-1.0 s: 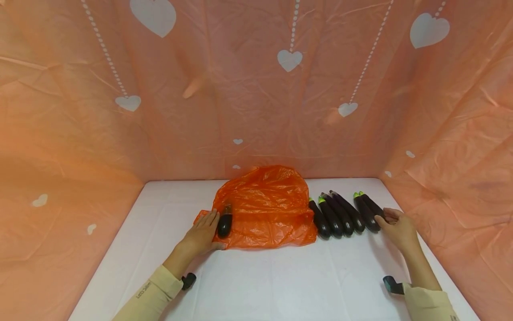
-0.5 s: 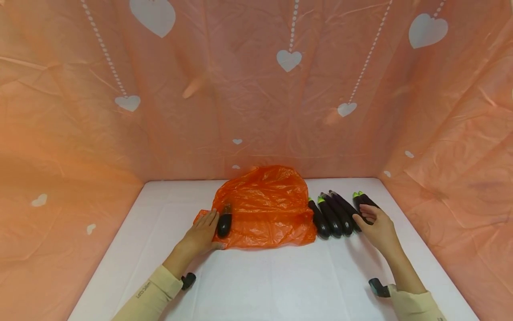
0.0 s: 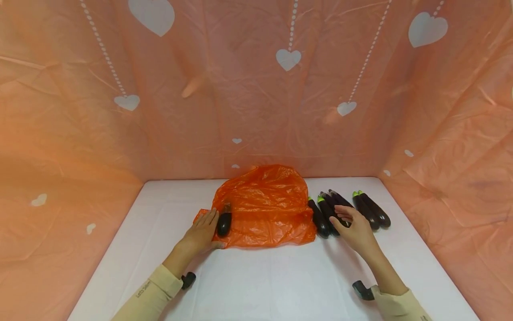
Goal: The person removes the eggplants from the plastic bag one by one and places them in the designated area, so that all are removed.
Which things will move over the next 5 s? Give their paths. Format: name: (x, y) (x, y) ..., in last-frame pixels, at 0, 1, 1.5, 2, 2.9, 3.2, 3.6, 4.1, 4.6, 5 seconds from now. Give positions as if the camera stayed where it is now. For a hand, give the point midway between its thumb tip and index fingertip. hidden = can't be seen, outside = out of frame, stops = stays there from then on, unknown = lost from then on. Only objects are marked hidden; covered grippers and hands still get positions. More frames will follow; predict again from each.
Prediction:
right hand: (330, 214) (277, 220) (253, 226) (236, 226) (223, 230) (222, 229) (222, 229) (221, 230) (223, 232) (233, 231)

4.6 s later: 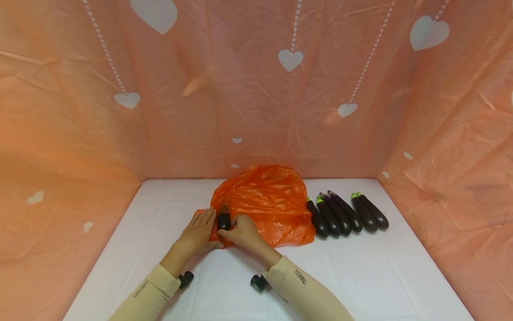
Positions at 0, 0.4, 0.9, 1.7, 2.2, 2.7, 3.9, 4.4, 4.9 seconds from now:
dark purple eggplant with green stem: (224, 219) (230, 219) (241, 221) (257, 225) (274, 229) (295, 224) (342, 199) (360, 196) (377, 197)
right hand: (222, 232) (231, 231) (245, 231) (265, 235) (285, 237) (307, 235) (352, 212) (370, 209) (386, 210)

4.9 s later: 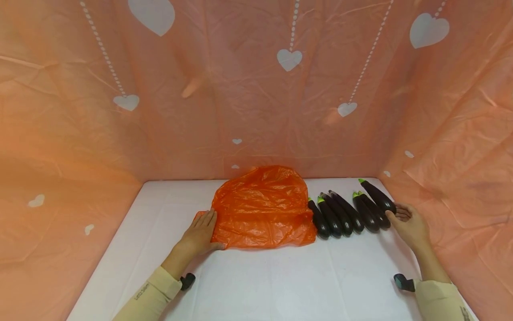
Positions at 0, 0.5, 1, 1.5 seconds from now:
dark purple eggplant with green stem: (378, 196) (384, 202) (384, 206) (383, 208)
right hand: (388, 209) (394, 213) (395, 217) (393, 220)

